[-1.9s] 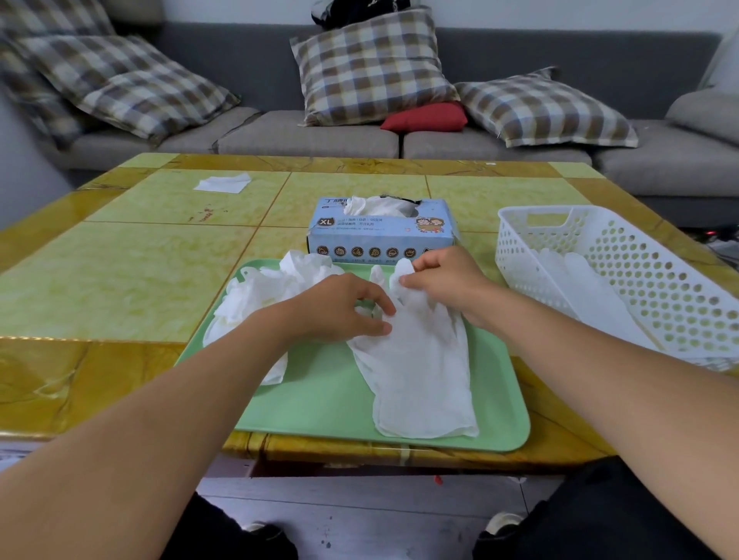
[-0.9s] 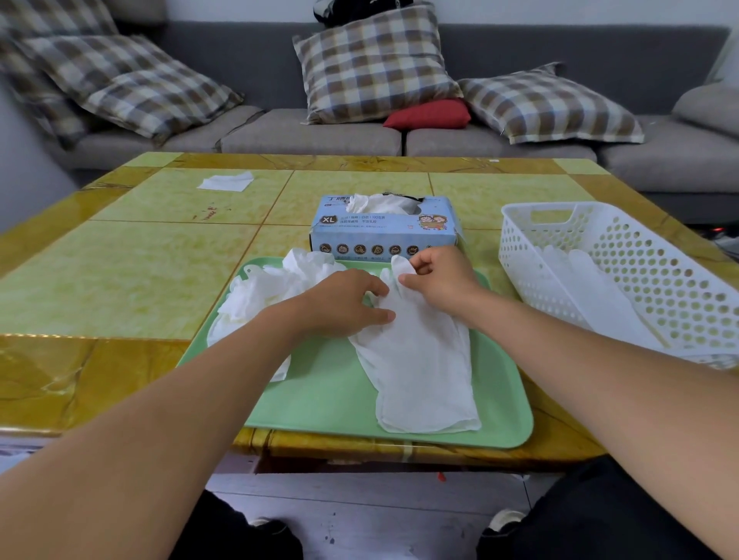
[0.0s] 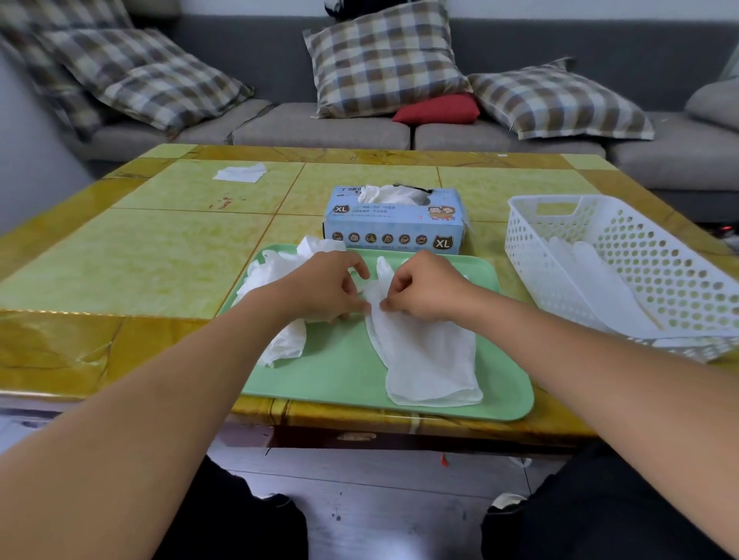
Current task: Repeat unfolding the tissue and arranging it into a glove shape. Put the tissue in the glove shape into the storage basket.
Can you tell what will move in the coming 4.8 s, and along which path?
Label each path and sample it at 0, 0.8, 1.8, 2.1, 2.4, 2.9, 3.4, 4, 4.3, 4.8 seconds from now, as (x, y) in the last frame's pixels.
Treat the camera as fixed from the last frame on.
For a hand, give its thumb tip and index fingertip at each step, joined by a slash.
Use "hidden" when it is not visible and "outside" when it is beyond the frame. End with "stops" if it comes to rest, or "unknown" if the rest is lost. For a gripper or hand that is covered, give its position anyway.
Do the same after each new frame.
white disposable gloves: (425, 341) (426, 330) (517, 247) (735, 146) (722, 178) (669, 177) (662, 215) (659, 281) (601, 298) (593, 271)
left hand: (366, 304)/(366, 280) (390, 390)/(406, 371) (516, 158)/(508, 157) (711, 19)/(674, 50) (712, 60)/(682, 92) (663, 92)/(650, 98) (633, 239)/(622, 233) (630, 310)/(640, 321) (594, 328)/(564, 285) (508, 230)/(500, 223)
right hand: (381, 305)/(392, 307) (465, 393)/(450, 382) (559, 166)/(528, 165) outside outside/(733, 77) (698, 96)/(680, 95) (667, 247)/(658, 227) (667, 311)/(645, 306) (611, 349)/(557, 269) (532, 222)/(532, 205)

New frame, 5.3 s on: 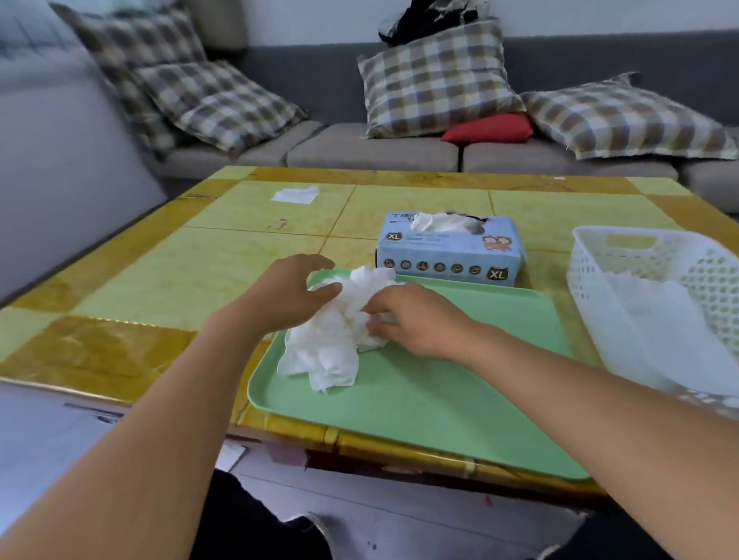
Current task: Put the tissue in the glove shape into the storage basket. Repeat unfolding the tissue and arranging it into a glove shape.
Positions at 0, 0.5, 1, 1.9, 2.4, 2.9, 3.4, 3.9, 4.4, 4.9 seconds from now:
white disposable glove: (364, 303) (378, 310) (382, 300) (471, 319) (468, 313) (473, 294) (496, 275) (505, 297) (477, 351) (522, 250)
left hand: (343, 287)/(335, 264) (381, 326)/(374, 272) (365, 316)/(372, 287) (422, 281)/(396, 232) (444, 301)/(448, 295) (450, 263)/(437, 258) (469, 235)/(452, 235) (481, 222)/(505, 230) (460, 278)/(455, 285) (501, 234)/(516, 230)
right hand: (370, 326)/(363, 315) (399, 330)/(401, 324) (406, 291)/(406, 290) (482, 259)/(467, 281) (512, 285)/(502, 272) (530, 263)/(511, 237) (545, 230)/(538, 198) (541, 210)/(548, 228) (498, 288)/(491, 289) (541, 251)/(540, 242)

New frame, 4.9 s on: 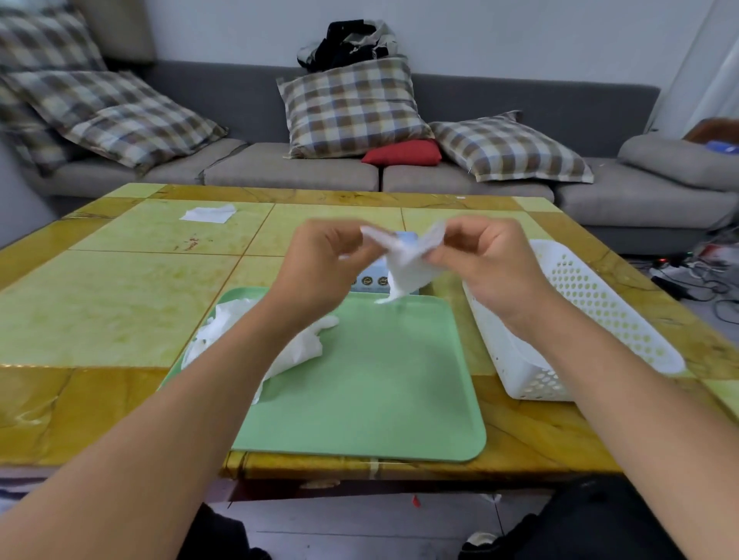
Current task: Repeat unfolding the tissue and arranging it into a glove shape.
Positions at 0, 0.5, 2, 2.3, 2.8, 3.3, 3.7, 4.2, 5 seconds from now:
white disposable glove: (404, 260) (404, 387) (392, 394) stops
white disposable glove: hidden hidden (314, 318) (333, 299) (369, 271) (361, 294) (371, 302) (385, 303) (400, 279)
left hand: (386, 246)/(399, 243) (394, 396)/(390, 380) (296, 365)/(285, 290) (288, 343)/(293, 312) (355, 331)/(343, 246) (346, 253)/(361, 255) (373, 245)/(392, 262) (361, 230)/(341, 247) (375, 233)/(404, 242)
right hand: (422, 260)/(419, 252) (411, 402)/(411, 396) (345, 266)/(338, 270) (361, 256)/(344, 258) (380, 246)/(380, 224) (393, 270)/(379, 289) (378, 302)/(376, 239) (420, 228)/(414, 248) (401, 238)/(413, 237)

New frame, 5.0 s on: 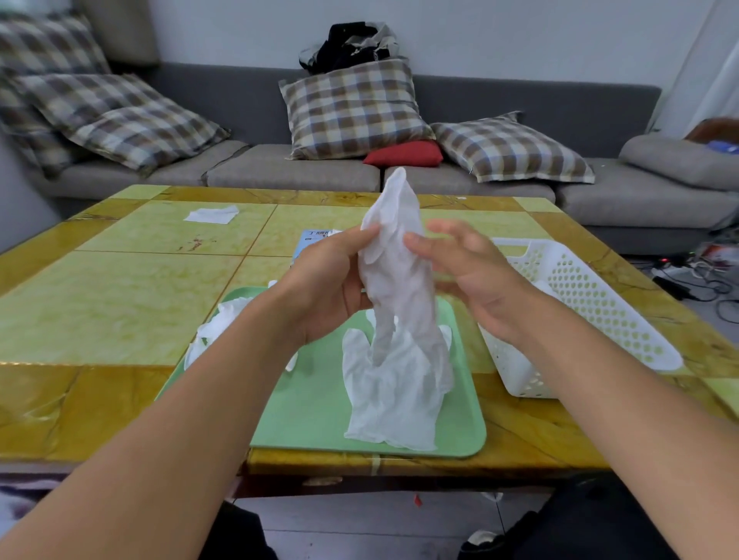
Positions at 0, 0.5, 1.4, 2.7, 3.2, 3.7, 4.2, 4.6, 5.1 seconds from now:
white disposable glove: (401, 277) (426, 292) (444, 277) (385, 328) (396, 327) (399, 359) (399, 377) stops
left hand: (376, 232)/(405, 241) (397, 312)/(397, 299) (371, 273)/(371, 291) (383, 267)/(359, 283) (370, 365)/(373, 357) (378, 416)/(382, 404) (387, 369)/(383, 309) stops
right hand: (402, 237)/(414, 236) (438, 236)/(425, 234) (465, 229)/(461, 232) (405, 280)/(403, 280) (423, 359)/(415, 359) (439, 421)/(432, 414) (404, 309)/(422, 309) (389, 299)/(396, 303) (430, 309)/(424, 302)

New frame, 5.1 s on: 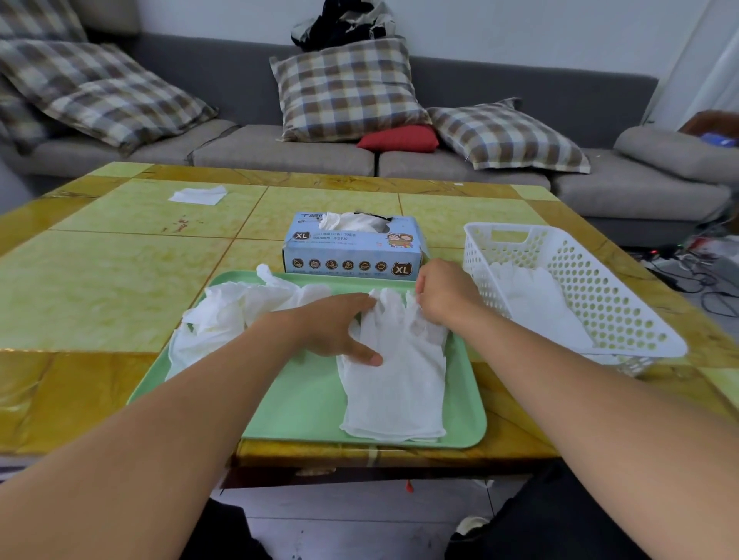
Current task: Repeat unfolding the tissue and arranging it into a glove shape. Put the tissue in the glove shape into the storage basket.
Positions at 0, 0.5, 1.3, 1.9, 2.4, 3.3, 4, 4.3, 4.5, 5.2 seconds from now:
white disposable glove: hidden hidden (415, 313) (449, 304) (734, 251) (646, 254) (683, 175) (674, 183) (615, 283) (593, 313)
white disposable glove: (395, 367) (393, 366) (401, 306) (415, 302) (590, 257) (579, 261) (590, 196) (586, 204) (559, 288) (548, 315)
left hand: (381, 358)/(376, 299) (347, 391)/(367, 378) (400, 302)/(409, 292) (431, 258)/(429, 235) (593, 159)/(591, 170) (561, 258)/(549, 254) (596, 121)/(584, 124) (569, 212)/(547, 215) (536, 328)/(536, 317) (532, 337)/(523, 339)
right hand: (428, 297)/(422, 290) (448, 422)/(415, 408) (424, 282)/(402, 279) (458, 233)/(435, 236) (635, 142)/(604, 150) (592, 262)/(592, 260) (640, 117)/(626, 114) (613, 210)/(608, 208) (581, 324)/(576, 322) (554, 372)/(515, 306)

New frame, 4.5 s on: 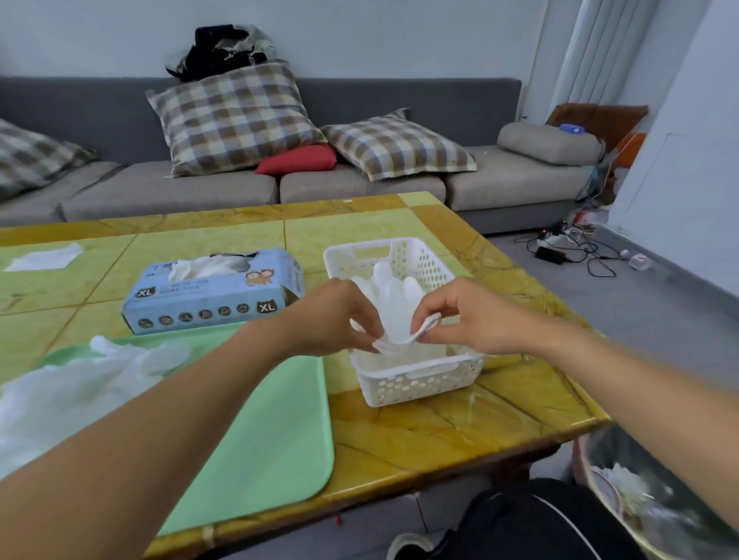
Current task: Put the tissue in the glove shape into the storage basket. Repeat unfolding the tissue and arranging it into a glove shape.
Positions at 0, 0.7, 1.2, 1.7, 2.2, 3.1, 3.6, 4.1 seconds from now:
white disposable glove: (395, 307) (400, 332) hidden hidden hidden hidden hidden hidden
white disposable glove: (395, 305) (400, 330) (370, 330) stops
white disposable glove: hidden hidden hidden (94, 389) (99, 386) (150, 355) (193, 315) (163, 339)
left hand: (380, 349)/(381, 337) (385, 356)/(377, 360) (268, 295)/(286, 293) (92, 416)/(75, 359) (96, 410)/(96, 352) (73, 382)/(69, 350) (89, 354)/(71, 308) (130, 295)/(159, 300)
right hand: (419, 336)/(414, 336) (410, 386)/(378, 324) (300, 318)/(295, 286) (106, 390)/(119, 370) (113, 423)/(111, 424) (139, 308)/(141, 320) (199, 279)/(202, 226) (197, 288)/(198, 276)

